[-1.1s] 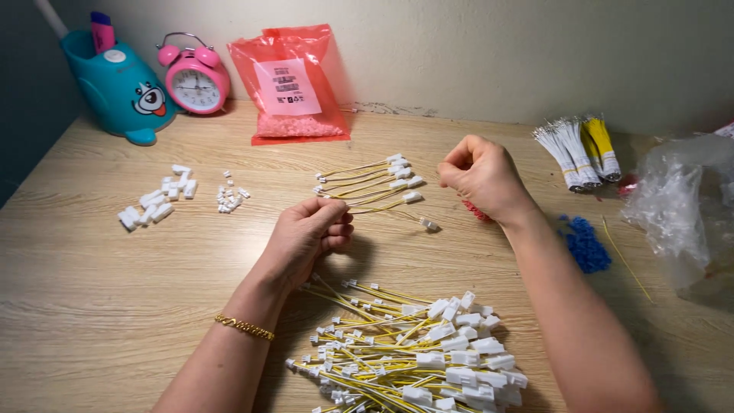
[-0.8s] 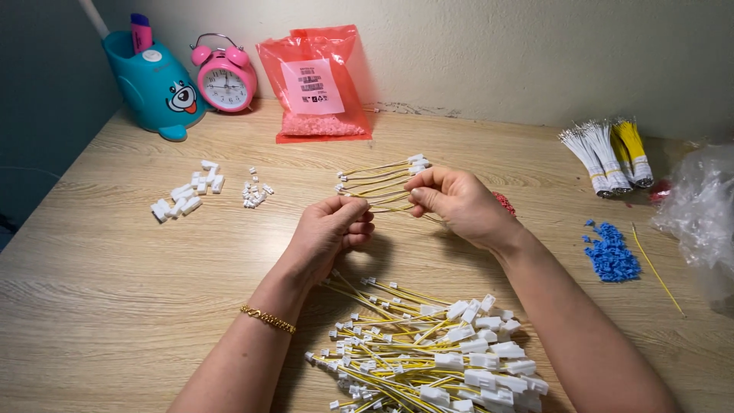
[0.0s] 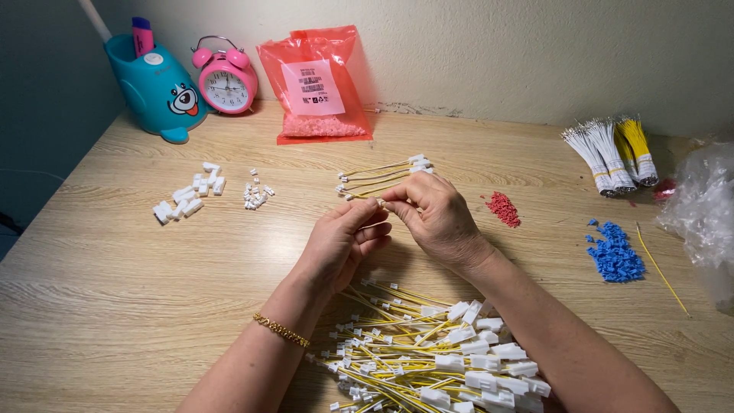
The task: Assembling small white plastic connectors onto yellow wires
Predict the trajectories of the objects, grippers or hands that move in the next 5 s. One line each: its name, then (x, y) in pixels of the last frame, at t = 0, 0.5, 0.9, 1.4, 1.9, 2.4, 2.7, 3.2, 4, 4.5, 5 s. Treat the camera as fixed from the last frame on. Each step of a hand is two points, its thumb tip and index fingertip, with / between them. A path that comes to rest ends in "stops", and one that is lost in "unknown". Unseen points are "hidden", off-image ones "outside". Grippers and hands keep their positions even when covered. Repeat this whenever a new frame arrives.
yellow wire with white connectors: (382, 204) (380, 203) (379, 203) (382, 207) (390, 205) (398, 226) (407, 234) (426, 251) (430, 263) (428, 258) (378, 207)
left hand: (375, 200)/(379, 208) (375, 202)/(380, 209) (372, 200)/(380, 207) (374, 202)/(374, 205) (389, 210)/(388, 203) (386, 213)/(386, 208) (387, 218)/(389, 216) (388, 210)/(387, 214) (393, 223)/(391, 227) (393, 217)/(391, 219) (370, 204)/(366, 197)
right hand: (382, 201)/(382, 199) (381, 204)/(383, 200) (379, 206)/(377, 203) (385, 198)/(385, 196) (388, 203)/(389, 207) (393, 213)/(392, 217) (392, 213)/(389, 214) (392, 210)/(384, 202) (391, 224)/(384, 218) (389, 224)/(382, 217) (382, 213)/(376, 202)

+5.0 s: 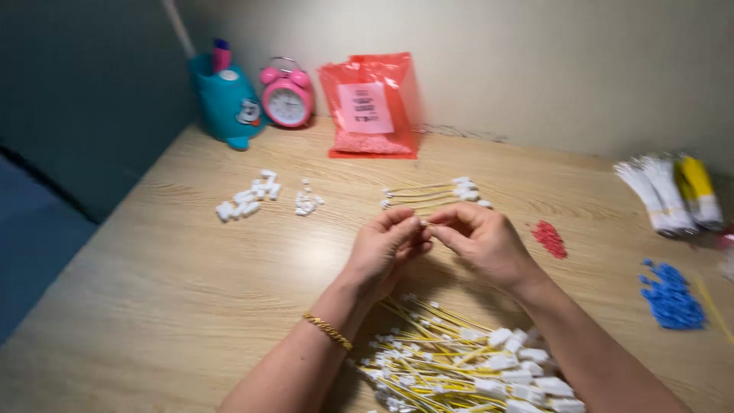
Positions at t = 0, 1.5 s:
left hand: (416, 220)/(411, 214) (424, 222)/(430, 230)

